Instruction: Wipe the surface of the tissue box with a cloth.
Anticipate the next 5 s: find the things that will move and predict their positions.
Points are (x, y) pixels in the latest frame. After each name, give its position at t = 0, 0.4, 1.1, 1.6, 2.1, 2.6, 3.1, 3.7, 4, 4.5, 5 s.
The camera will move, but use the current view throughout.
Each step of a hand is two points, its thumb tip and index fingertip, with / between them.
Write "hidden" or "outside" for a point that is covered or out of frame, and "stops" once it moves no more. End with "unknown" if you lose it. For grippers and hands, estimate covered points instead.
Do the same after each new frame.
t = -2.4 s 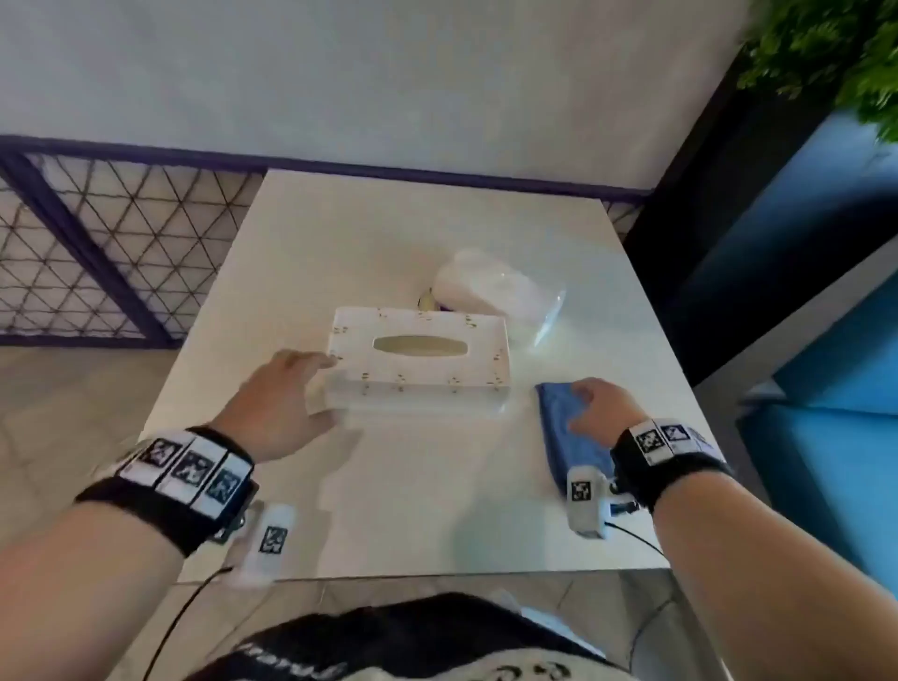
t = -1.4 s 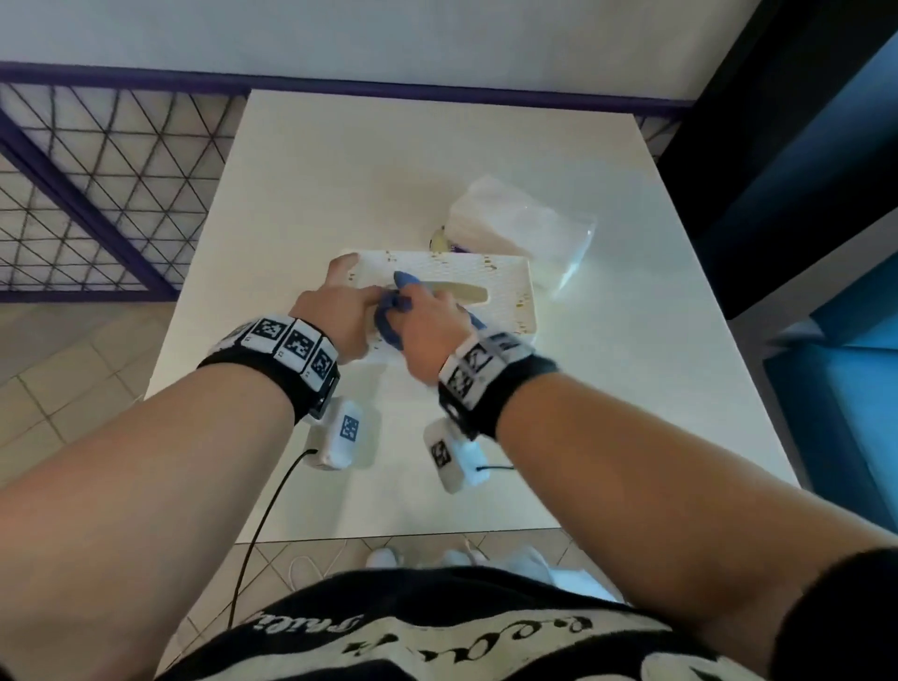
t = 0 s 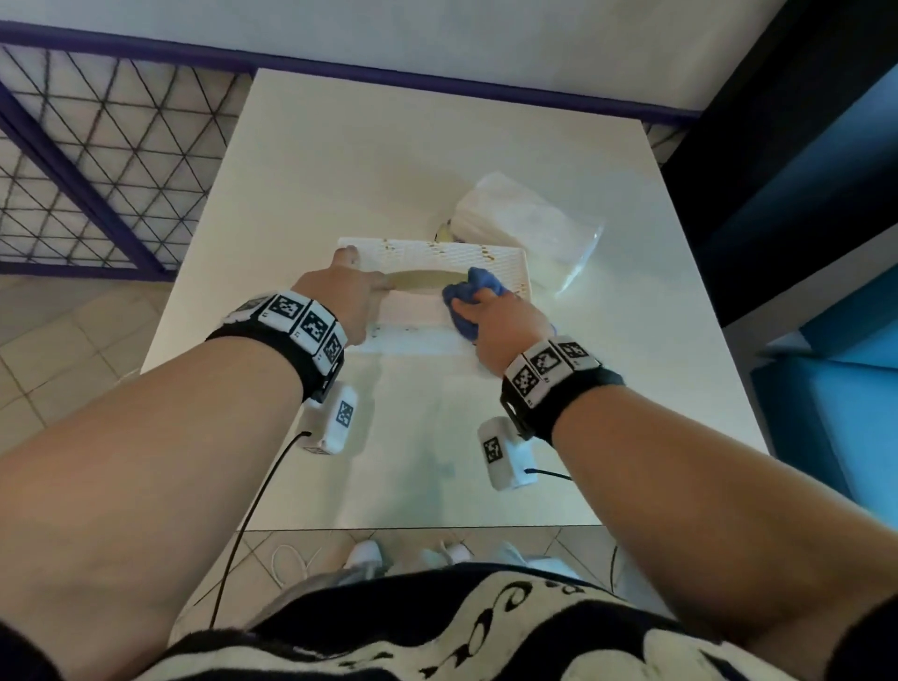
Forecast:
white plastic tissue box: (428, 295) (430, 293) (420, 304) (419, 305) (419, 304) (456, 337) (451, 311) (444, 319) (444, 343) (447, 350) (458, 348)
blue cloth: (470, 299) (493, 302) (499, 330) (497, 309) (492, 308) (580, 358) (464, 342) (463, 337) (469, 300) (476, 287) (496, 377)
left hand: (347, 331)/(391, 286) (350, 329)/(387, 290) (447, 353)/(462, 337) (444, 352)/(455, 336) (446, 357)/(454, 344) (420, 351)/(466, 340) (434, 376)/(424, 323) (439, 382)/(425, 320) (441, 381)/(423, 322) (441, 384)/(418, 316) (414, 395)/(424, 306)
right hand: (481, 335)/(454, 295) (495, 353)/(465, 296) (486, 345)/(485, 293) (493, 316)/(491, 269) (489, 313)/(486, 263) (586, 325)/(567, 317) (449, 370)/(456, 327) (449, 353)/(469, 300) (455, 321)/(476, 274) (453, 312)/(481, 262) (492, 375)/(498, 369)

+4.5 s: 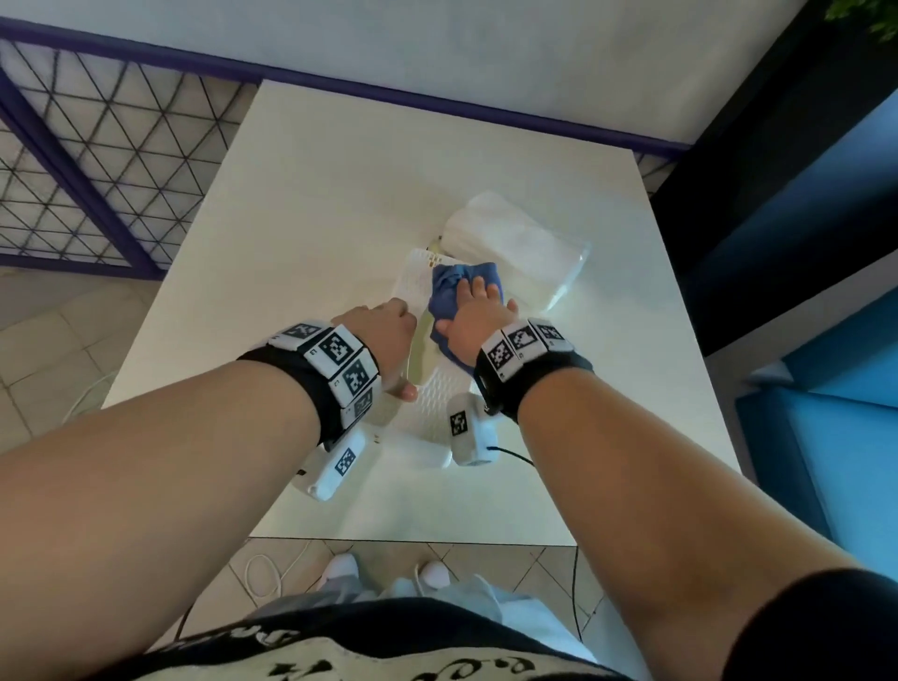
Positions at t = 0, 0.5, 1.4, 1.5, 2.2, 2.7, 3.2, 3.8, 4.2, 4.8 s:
white plastic tissue box: (428, 362) (439, 361) (433, 376) (435, 374) (434, 381) (426, 372) (432, 353) (447, 327) (437, 289) (432, 265)
blue cloth: (460, 302) (473, 392) (487, 357) (477, 345) (462, 323) (535, 372) (532, 340) (504, 258) (461, 294) (429, 308)
left hand: (419, 396)/(401, 328) (392, 406)/(408, 318) (416, 400)/(415, 309) (415, 401)/(416, 310) (419, 399)/(416, 309) (423, 384)/(411, 340) (426, 344)/(409, 351) (437, 294)/(429, 313) (421, 277)/(422, 294) (403, 284)/(415, 287)
right hand: (437, 325)/(467, 278) (468, 390)/(475, 384) (492, 367)/(497, 359) (486, 352)/(490, 332) (462, 336)/(461, 289) (546, 347)/(543, 355) (557, 310)/(545, 298) (491, 280)/(504, 231) (445, 330)/(456, 268) (423, 349)/(420, 286)

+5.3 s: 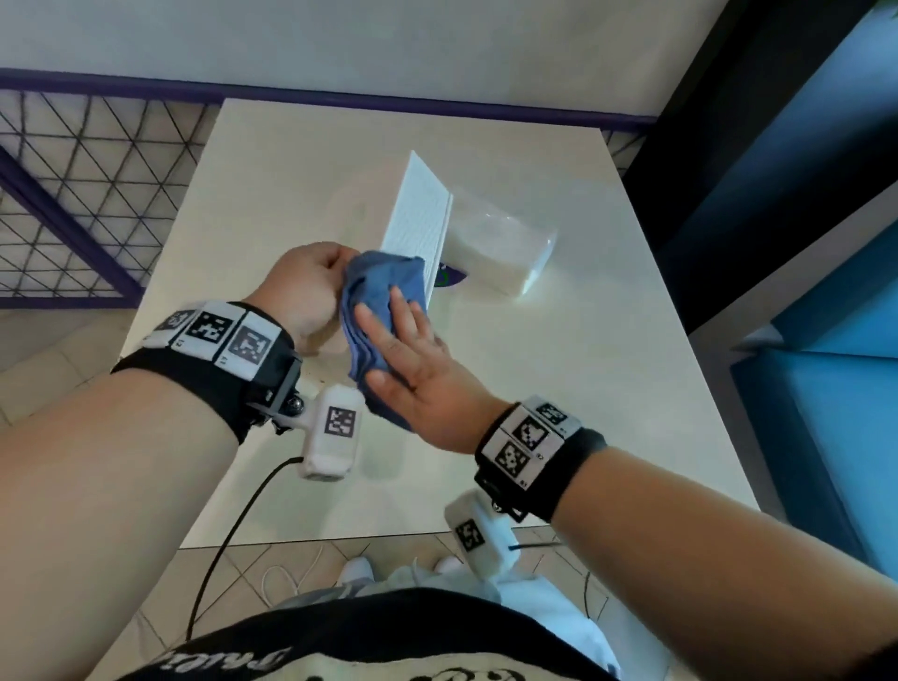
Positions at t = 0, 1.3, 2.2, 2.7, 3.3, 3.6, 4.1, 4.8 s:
white plastic tissue box: (393, 246) (419, 220) (417, 229) (405, 233) (403, 234) (389, 255) (407, 279) (404, 291)
blue cloth: (382, 316) (454, 308) (421, 170) (377, 165) (492, 241) (438, 249) (513, 274) (476, 274)
translucent tissue box base plate: hidden hidden hidden hidden (413, 302) (414, 313) (416, 328) (404, 339)
left hand: (361, 259)/(372, 273) (405, 333)/(410, 192) (416, 270)/(382, 184) (410, 279)/(367, 193) (372, 328)/(347, 199) (412, 335)/(386, 177) (345, 344)/(315, 250) (377, 348)/(341, 263)
right hand: (373, 370)/(367, 303) (422, 220)/(488, 237) (389, 197)/(402, 131) (369, 210)/(352, 160) (438, 290)/(469, 153) (401, 301)/(411, 177) (518, 242)/(517, 212) (466, 289)/(461, 225)

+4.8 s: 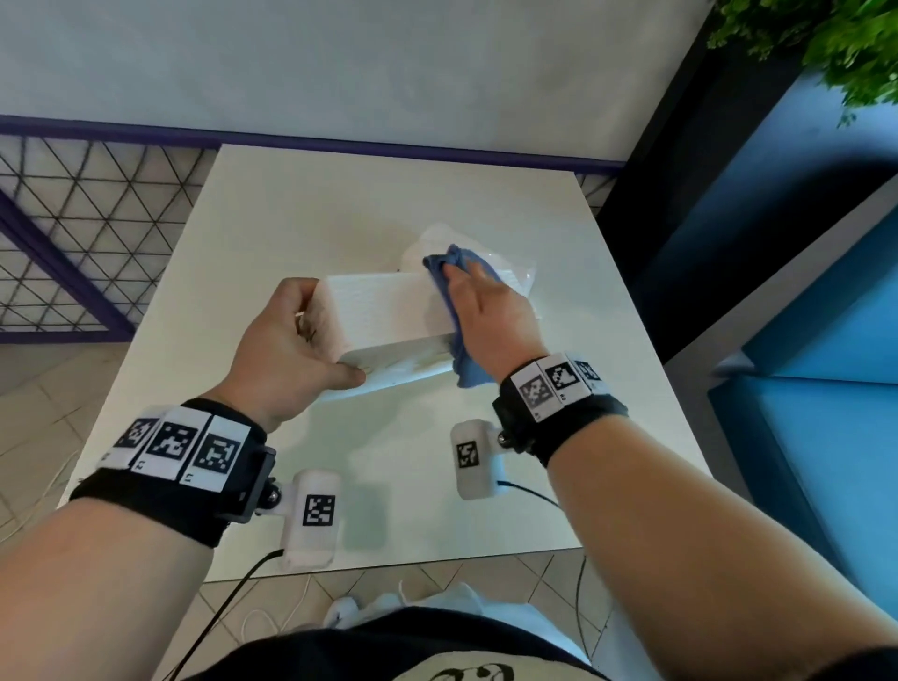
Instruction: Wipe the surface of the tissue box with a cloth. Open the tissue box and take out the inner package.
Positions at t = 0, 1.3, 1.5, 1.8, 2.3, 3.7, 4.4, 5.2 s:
white plastic tissue box: (393, 326) (394, 310) (393, 313) (392, 319) (388, 309) (398, 297) (362, 355) (336, 341)
blue cloth: (460, 309) (515, 342) (526, 327) (478, 292) (462, 314) (473, 346) (524, 411) (514, 440)
translucent tissue box base plate: (393, 371) (397, 357) (396, 362) (371, 383) (378, 369) hidden hidden hidden
left hand: (367, 379)/(334, 300) (305, 379)/(287, 276) (303, 387)/(283, 288) (376, 376)/(345, 224) (374, 371)/(335, 275) (377, 357)/(348, 265) (397, 414)/(426, 366) (340, 415)/(343, 408)
right hand: (451, 323)/(446, 264) (500, 285)/(507, 264) (482, 333)/(511, 247) (443, 338)/(454, 228) (465, 260)/(449, 233) (481, 272)/(471, 259) (511, 444)/(510, 397) (371, 410)/(345, 301)

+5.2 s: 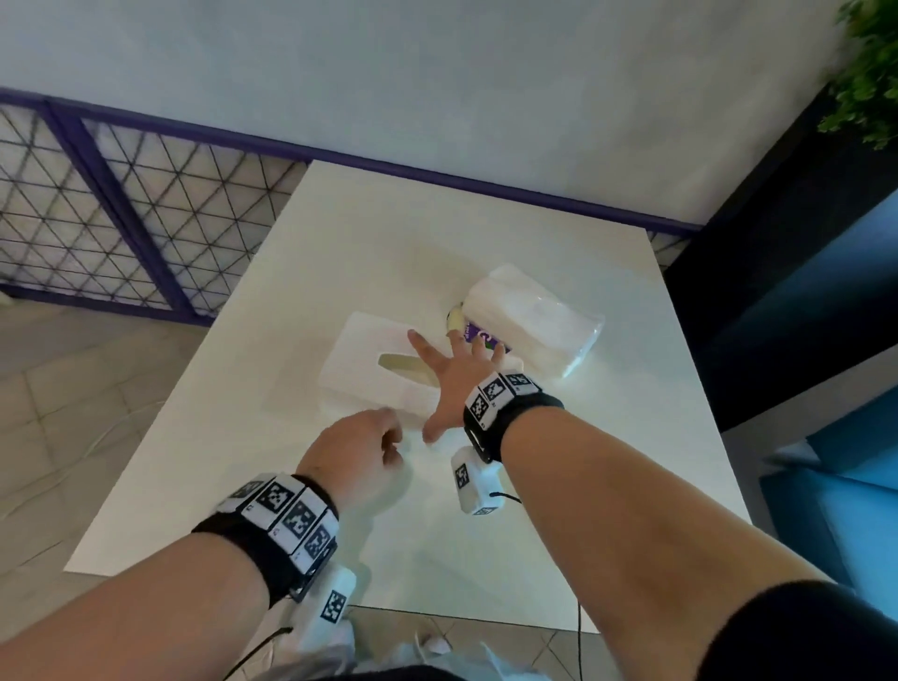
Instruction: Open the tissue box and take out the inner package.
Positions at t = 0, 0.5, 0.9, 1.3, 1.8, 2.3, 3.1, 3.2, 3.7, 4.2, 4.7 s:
white plastic tissue box: (400, 369) (431, 356) (427, 362) (421, 365) (432, 353) (428, 347) (439, 344) (439, 344) (438, 340) (408, 365) (425, 361)
blue cloth: (568, 506) (561, 534) stops
left hand: (393, 445)/(396, 438) (405, 404)/(419, 374) (410, 408)/(416, 373) (408, 414)/(408, 381) (423, 453)/(429, 386) (414, 452)/(420, 382) (426, 470)/(429, 382) (424, 472)/(427, 383) (424, 439)/(424, 363) (344, 300)/(359, 299) (362, 334)/(371, 315)
right hand: (423, 445)/(413, 331) (430, 398)/(477, 309) (424, 400)/(474, 312) (417, 411)/(465, 317) (417, 388)/(476, 312) (418, 390)/(474, 310) (420, 379)/(475, 316) (425, 381)/(475, 318) (435, 382)/(475, 308) (423, 433)/(447, 383) (422, 436)/(447, 387)

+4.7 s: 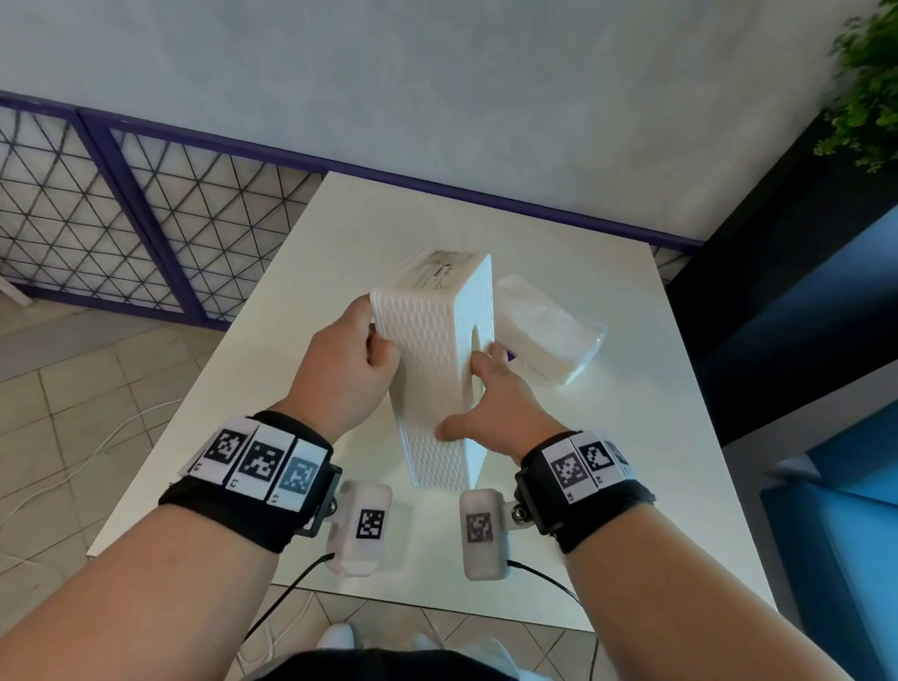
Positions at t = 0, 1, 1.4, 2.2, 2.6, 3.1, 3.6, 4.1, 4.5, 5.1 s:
white plastic tissue box: (436, 362) (438, 361) (446, 370) (449, 377) (430, 407) (431, 385) (446, 354) (454, 400) (470, 402) (492, 415)
translucent tissue box base plate: hidden hidden hidden hidden hidden hidden hidden hidden (387, 417) (400, 444)
left hand: (378, 335)/(387, 318) (380, 346)/(376, 325) (384, 357)/(382, 338) (413, 410)/(420, 339) (388, 422)/(347, 355) (373, 454)/(362, 378) (410, 374)/(405, 337) (382, 357)/(410, 336) (329, 398)/(350, 373) (342, 445)/(346, 438)
right hand: (432, 433)/(456, 388) (403, 405)/(450, 369) (409, 415)/(445, 384) (413, 396)/(458, 328) (410, 445)/(437, 372) (430, 440)/(427, 374) (453, 379)/(439, 365) (460, 452)/(470, 419) (475, 467)/(482, 413) (531, 489)/(505, 435)

